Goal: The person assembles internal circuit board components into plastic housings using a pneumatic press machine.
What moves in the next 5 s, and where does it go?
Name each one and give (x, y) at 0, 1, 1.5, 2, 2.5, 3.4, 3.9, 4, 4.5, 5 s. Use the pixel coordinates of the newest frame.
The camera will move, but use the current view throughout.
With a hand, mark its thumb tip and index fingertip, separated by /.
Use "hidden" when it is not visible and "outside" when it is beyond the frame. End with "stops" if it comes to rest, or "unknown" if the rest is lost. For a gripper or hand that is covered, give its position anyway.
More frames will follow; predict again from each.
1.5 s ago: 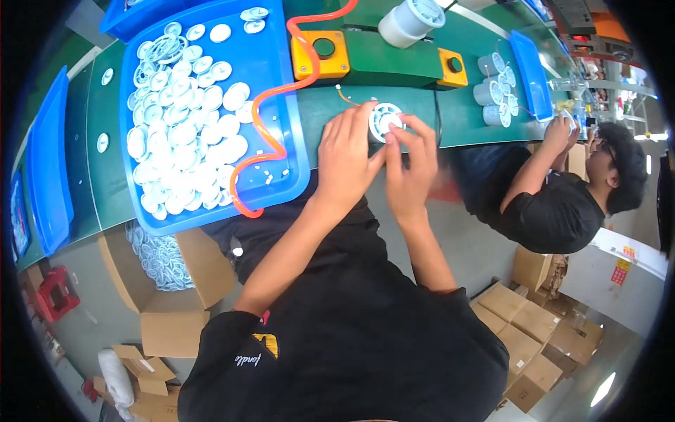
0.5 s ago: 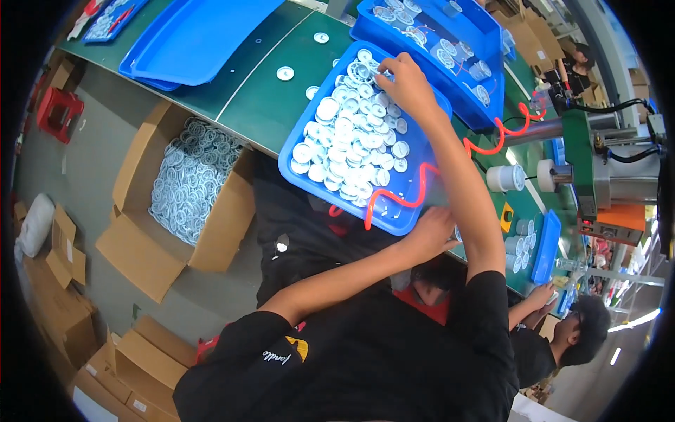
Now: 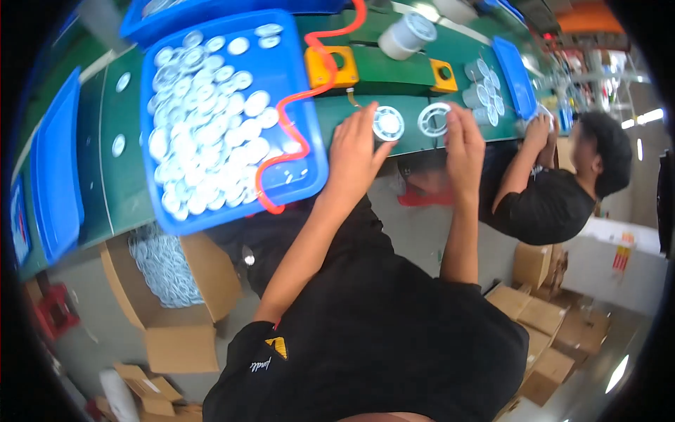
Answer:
pale blue cylindrical housing with wire: (386, 124) (382, 132) (386, 129) (365, 130) (359, 128) (400, 35) (407, 34) stops
pale blue cylindrical housing with wire: (415, 31) (415, 31) (415, 31) (388, 25) (491, 104) stops
pale blue spoked plastic ring: (435, 119) (386, 130) (390, 127) (370, 128) (361, 126) (408, 30) (414, 28) stops
small white plastic disc: (388, 123) (386, 130) (389, 127) (370, 128) (361, 126) (408, 29) (414, 27) stops
left hand: (392, 143)/(375, 105) (376, 154)/(375, 111) (391, 151)/(378, 107) (383, 140)/(359, 110) (366, 142)/(351, 106) (423, 43)/(393, 22) (429, 44)/(403, 13) (437, 49)/(405, 5) (362, 121)/(346, 93) (385, 137)/(379, 117)
right hand: (448, 116)/(441, 109) (384, 151)/(401, 116) (384, 147)/(398, 112) (373, 37)/(405, 22) (473, 104)/(511, 97) (500, 142)/(511, 141) (433, 93)/(443, 80) (433, 92)/(445, 78) (438, 92)/(445, 81) (490, 123)/(506, 127)

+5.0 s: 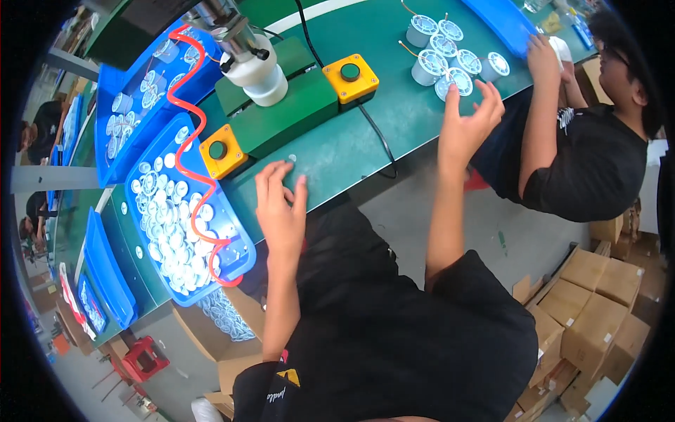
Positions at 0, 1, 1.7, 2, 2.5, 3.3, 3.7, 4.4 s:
pale blue cylindrical housing with wire: (262, 80) (262, 80) (262, 80) (262, 80) (262, 80) (262, 80) (250, 59) (490, 75)
pale blue cylindrical housing with wire: (454, 85) (297, 165) (293, 165) (285, 165) (280, 173) (307, 167) (286, 176) (270, 161)
pale blue spoked plastic ring: (247, 72) (247, 72) (247, 72) (247, 72) (247, 72) (247, 72) (244, 54) (493, 73)
small white plastic disc: (246, 72) (246, 72) (246, 72) (246, 72) (246, 72) (246, 72) (244, 54) (493, 73)
small white plastic disc: hidden hidden hidden hidden (288, 167) (305, 163) (286, 169) (263, 154)
left hand: (309, 181)/(295, 164) (305, 183)/(280, 160) (307, 176)/(273, 152) (301, 175)/(268, 152) (297, 187)/(269, 166) (313, 188)/(276, 165) (304, 188)/(272, 168) (290, 171)/(256, 150)
right hand: (454, 89)/(478, 83) (308, 187)/(297, 167) (195, 209)/(195, 203) (190, 201)/(191, 194) (301, 169)/(297, 162) (278, 127)/(292, 99) (230, 80)/(267, 33) (476, 72)/(501, 74)

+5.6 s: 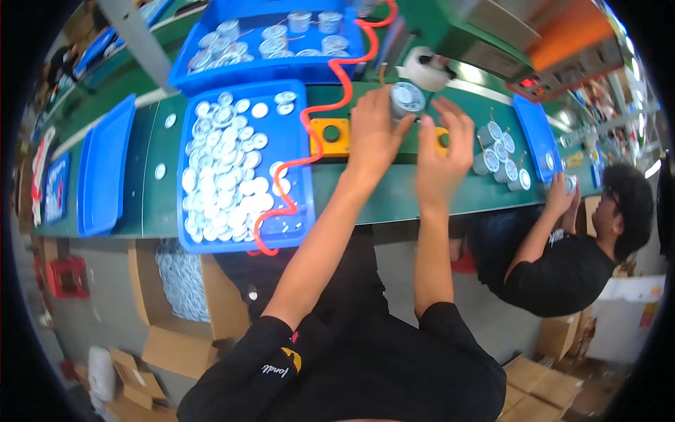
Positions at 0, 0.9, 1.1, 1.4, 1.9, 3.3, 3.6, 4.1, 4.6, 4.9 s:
pale blue cylindrical housing with wire: (406, 101) (380, 185) (379, 186) (367, 198) (368, 196) (371, 210) (374, 200) (367, 200) (359, 200) (357, 203)
pale blue spoked plastic ring: hidden hidden hidden hidden hidden hidden (228, 110) (253, 136) (415, 195) (412, 176)
small white plastic disc: (407, 96) (411, 146) (391, 169) (387, 171) (368, 192) hidden hidden hidden (359, 199) (357, 201)
left hand: (410, 121)/(394, 88) (385, 203)/(369, 172) (384, 204)/(368, 173) (373, 213)/(356, 184) (372, 212)/(357, 181) (377, 216)/(362, 182) (382, 213)/(363, 179) (376, 213)/(363, 176) (365, 217)/(350, 185) (365, 218)/(348, 187)
right hand: (423, 121)/(434, 106) (422, 170)/(433, 162) (402, 169)/(422, 152) (387, 181)/(390, 167) (370, 205)/(369, 195) (220, 111)/(210, 97) (241, 121)/(225, 104) (251, 164)/(257, 113) (404, 206)/(424, 184) (414, 173)/(410, 172)

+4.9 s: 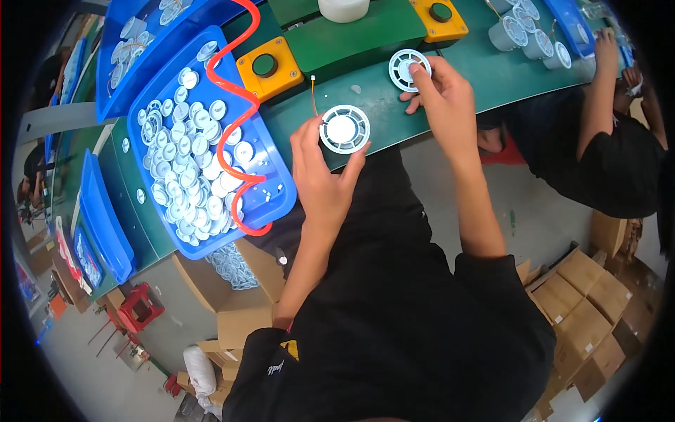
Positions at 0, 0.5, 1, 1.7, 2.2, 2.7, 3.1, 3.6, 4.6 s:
pale blue cylindrical housing with wire: (344, 130) (345, 126) (334, 141) (347, 125) (348, 128) (349, 128) (350, 126) (351, 128) (359, 94)
pale blue spoked plastic ring: (409, 71) (404, 73) (185, 137) (408, 122) (408, 122) (409, 98) (412, 103) (337, 135) (366, 84)
small white plastic disc: (342, 129) (349, 120) (350, 117) (352, 114) (353, 119) (357, 118) (361, 116) (367, 116) (377, 74)
left hand: (363, 144)/(323, 116) (366, 140)/(324, 112) (360, 135)/(331, 109) (368, 137)/(328, 109) (374, 141)/(326, 106) (375, 139)/(335, 102) (373, 141)/(333, 106) (369, 142)/(334, 111) (396, 104)/(341, 61)
right hand: (410, 66)/(406, 65) (403, 69)/(398, 63) (217, 133)/(190, 116) (388, 79)/(409, 52) (416, 80)/(423, 90) (426, 61)/(426, 57) (415, 112)/(431, 77) (346, 139)/(355, 98) (358, 111)/(369, 56)

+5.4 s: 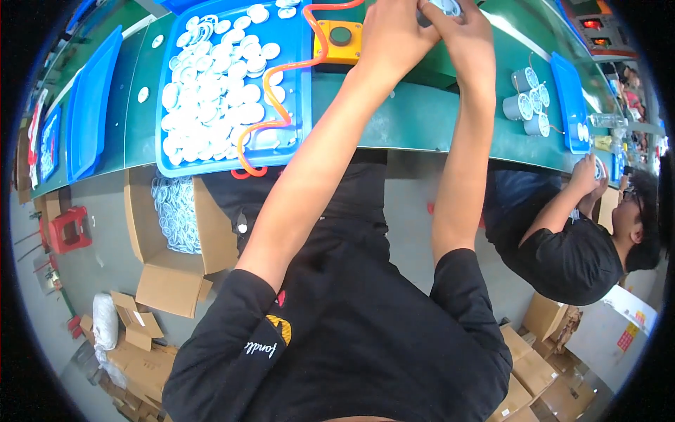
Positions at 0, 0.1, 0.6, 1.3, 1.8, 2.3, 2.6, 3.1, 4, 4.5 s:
pale blue cylindrical housing with wire: (441, 8) (428, 10) (434, 7) (433, 9) (433, 9) (433, 9) (435, 10) (516, 115) (502, 113) (502, 113)
pale blue cylindrical housing with wire: (517, 108) (517, 108) (517, 108) (517, 108) (517, 108) (517, 108) (517, 108) (517, 108) (510, 140) (375, 108)
pale blue spoked plastic ring: (444, 5) (435, 3) (440, 5) (443, 13) (442, 13) (441, 13) (440, 13) (520, 118) (510, 112) (510, 112)
small white plastic disc: (434, 11) (435, 3) (440, 5) (443, 12) (442, 12) (441, 11) (440, 11) (521, 117) (511, 111) (511, 111)
left hand: (439, 22)/outside (427, 28)/outside (381, 97)/(363, 54) (371, 103)/(360, 69) (412, 127)/(395, 118) (394, 128)/(380, 134) (395, 128)/(380, 133) (389, 129)/(376, 135) (394, 140)/(383, 105) (385, 135)/(368, 81)
right hand: (425, 4)/outside (420, 4)/outside (417, 1)/outside (471, 75)/(485, 72) (477, 76)/(485, 72) (474, 81)/(491, 79) (416, 20)/(449, 10) (505, 104)/(525, 114) (500, 149)/(516, 151) (380, 118)/(391, 97)

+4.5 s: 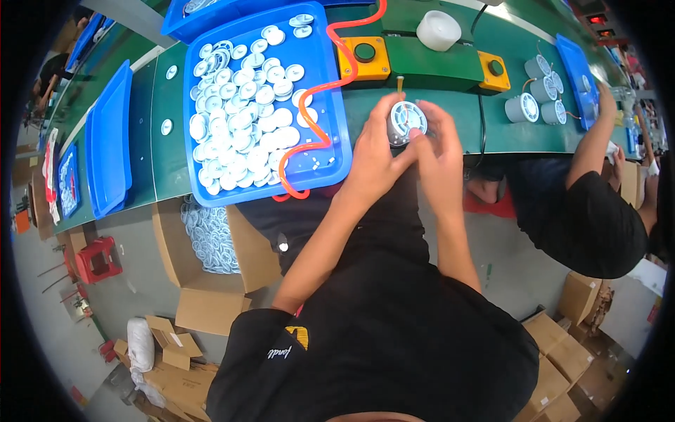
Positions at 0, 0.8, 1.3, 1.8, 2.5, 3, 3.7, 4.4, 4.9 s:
pale blue cylindrical housing with wire: (406, 121) (416, 127) (422, 133) (424, 134) (424, 128) (419, 130) (412, 133) (422, 136) (428, 138)
small white plastic disc: (307, 117) (307, 117) (307, 117) (307, 117) (302, 116) (354, 104) hidden hidden hidden
pale blue spoked plastic ring: hidden hidden hidden hidden hidden hidden hidden (233, 52) (279, 56)
left hand: (417, 145)/(394, 95) (421, 150)/(402, 92) (425, 156)/(415, 104) (423, 155)/(418, 109) (422, 152)/(417, 110) (421, 143)/(409, 104) (424, 133)/(412, 105) (436, 148)/(427, 106) (433, 154)/(422, 114)
right hand: (412, 130)/(418, 108) (416, 127)/(411, 117) (419, 122)/(419, 113) (428, 124)/(425, 108) (326, 114)/(310, 102) (363, 109)/(354, 89) (345, 116)/(331, 98) (234, 65)/(233, 56) (276, 56)/(295, 48)

